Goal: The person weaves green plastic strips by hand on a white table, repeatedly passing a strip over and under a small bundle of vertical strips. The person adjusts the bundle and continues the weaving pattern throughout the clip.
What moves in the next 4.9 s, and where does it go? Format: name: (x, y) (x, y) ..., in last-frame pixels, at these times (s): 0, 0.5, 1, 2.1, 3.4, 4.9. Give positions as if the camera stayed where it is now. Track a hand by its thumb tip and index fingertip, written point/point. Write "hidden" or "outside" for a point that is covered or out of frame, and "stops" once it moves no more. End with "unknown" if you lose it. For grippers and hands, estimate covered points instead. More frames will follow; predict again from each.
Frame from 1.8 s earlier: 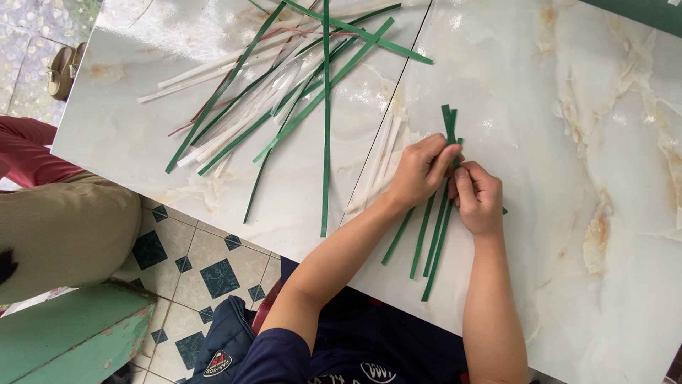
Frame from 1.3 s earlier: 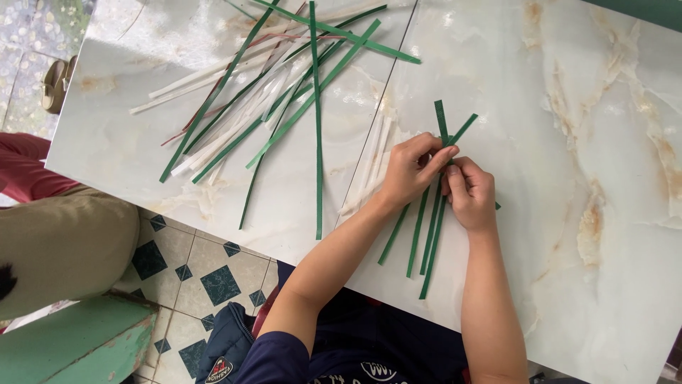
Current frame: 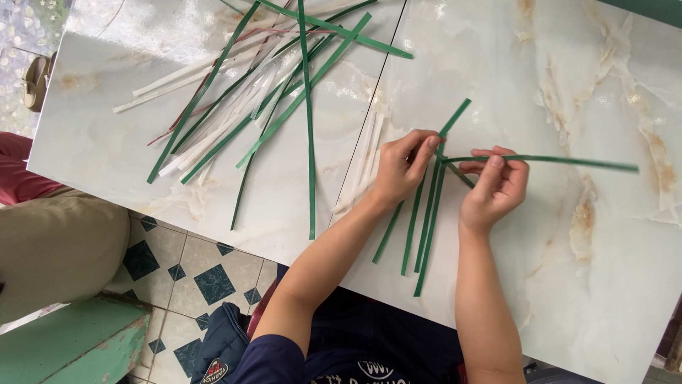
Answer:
long green plastic strip: (538, 159) (529, 155) (527, 141) (536, 143) (531, 119) (519, 112)
short green plastic strip: (450, 123) (445, 150) (444, 146) (496, 128) (445, 134) (473, 128)
left hand: (435, 138)/(442, 138) (445, 158)/(451, 151) (448, 155)/(449, 151) (451, 155)/(451, 154) (447, 148)/(447, 148) (443, 146)/(447, 137)
right hand: (500, 159)/(495, 150) (480, 154)/(475, 148) (478, 154)/(472, 150) (484, 153)/(476, 148) (467, 151)/(462, 151) (474, 152)/(478, 150)

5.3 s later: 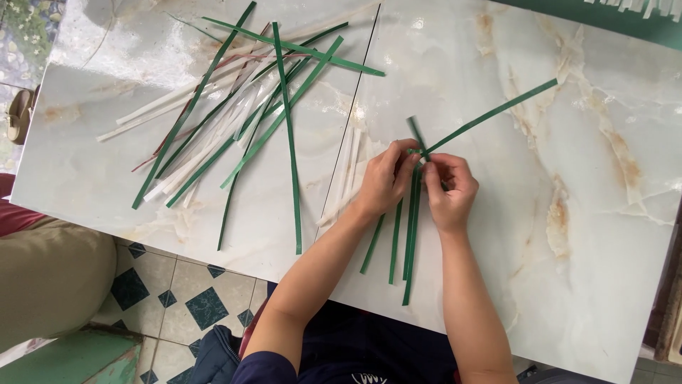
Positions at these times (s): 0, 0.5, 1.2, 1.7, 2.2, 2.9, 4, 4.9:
long green plastic strip: (485, 117) (482, 114) (487, 116) (484, 110) (498, 126) (490, 138) (455, 113) (467, 123)
short green plastic strip: (420, 143) (443, 138) (423, 136) (442, 137) (454, 130) (428, 139) (428, 132) (425, 135)
left hand: (413, 155)/(417, 145) (415, 156)/(420, 141) (413, 153)/(420, 144) (416, 156)/(426, 147) (420, 159)/(433, 148) (425, 157)/(436, 151) (424, 158)/(424, 152) (428, 160)/(426, 155)
right hand: (430, 162)/(432, 157) (445, 155)/(450, 157) (426, 162)/(432, 157) (442, 160)/(448, 155) (455, 154)/(456, 150) (447, 158)/(449, 156) (432, 161)/(433, 153) (435, 161)/(435, 155)

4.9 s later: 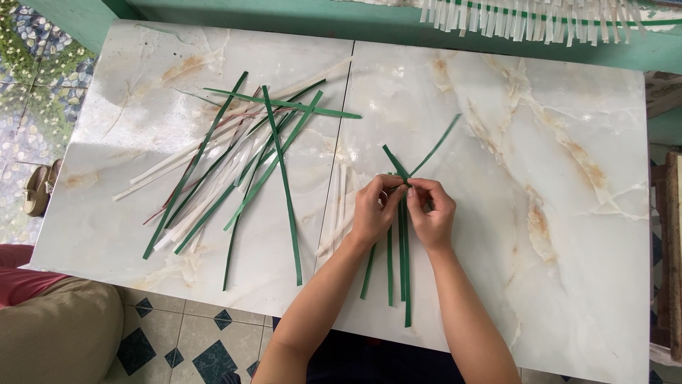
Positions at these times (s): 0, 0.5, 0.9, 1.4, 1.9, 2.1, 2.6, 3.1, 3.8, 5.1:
long green plastic strip: (432, 151) (434, 154) (428, 151) (432, 150) (430, 147) (418, 144) stops
short green plastic strip: (397, 165) (405, 166) (397, 172) (408, 175) (404, 175) (400, 169) (404, 169) (398, 175) (400, 168) (395, 173)
right hand: (410, 187)/(409, 182) (425, 181)/(420, 176) (414, 185)/(409, 180) (427, 185)/(422, 180) (417, 187)/(415, 183) (410, 190)/(411, 184) (422, 186)/(420, 180) (419, 185)/(412, 182) (416, 188)/(413, 181) (411, 187)/(408, 183)

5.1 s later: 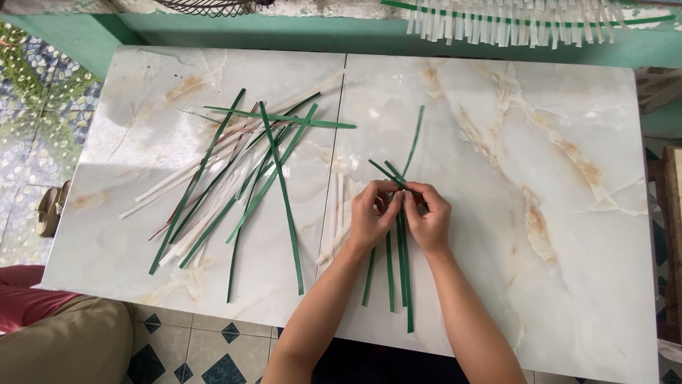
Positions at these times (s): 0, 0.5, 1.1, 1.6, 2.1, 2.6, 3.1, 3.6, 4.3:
long green plastic strip: (412, 149) (413, 145) (441, 157) (453, 159) (463, 180) (468, 184) (466, 174) (458, 165) (461, 164)
short green plastic strip: (391, 177) (396, 174) (402, 168) (419, 175) (431, 178) (430, 176) (437, 178) (437, 180) (444, 179)
left hand: (400, 194)/(396, 189) (396, 192)/(394, 187) (399, 193)/(402, 188) (401, 193)/(399, 192) (400, 193)/(398, 190) (404, 196)/(408, 191) (416, 206)/(414, 196) (409, 200)/(414, 193) (421, 210)/(415, 191)
right hand: (407, 190)/(404, 186) (419, 187)/(406, 187) (408, 190)/(407, 191) (403, 193)/(405, 193) (410, 190)/(408, 192) (415, 188)/(409, 188) (420, 187)/(412, 191) (421, 187)/(413, 191) (430, 182)/(416, 190)

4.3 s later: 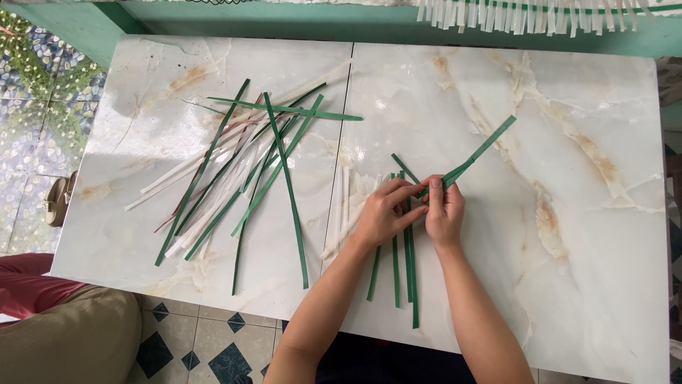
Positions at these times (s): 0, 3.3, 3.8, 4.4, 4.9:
long green plastic strip: (470, 160) (460, 144) (462, 153) stops

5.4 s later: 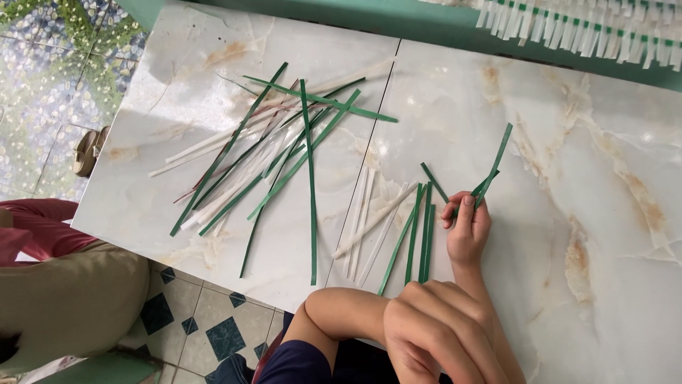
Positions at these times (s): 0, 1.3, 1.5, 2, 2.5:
left hand: outside (440, 370)/(464, 378) (444, 358)/(465, 377) (450, 373)/(465, 379) (457, 380)/(465, 378)

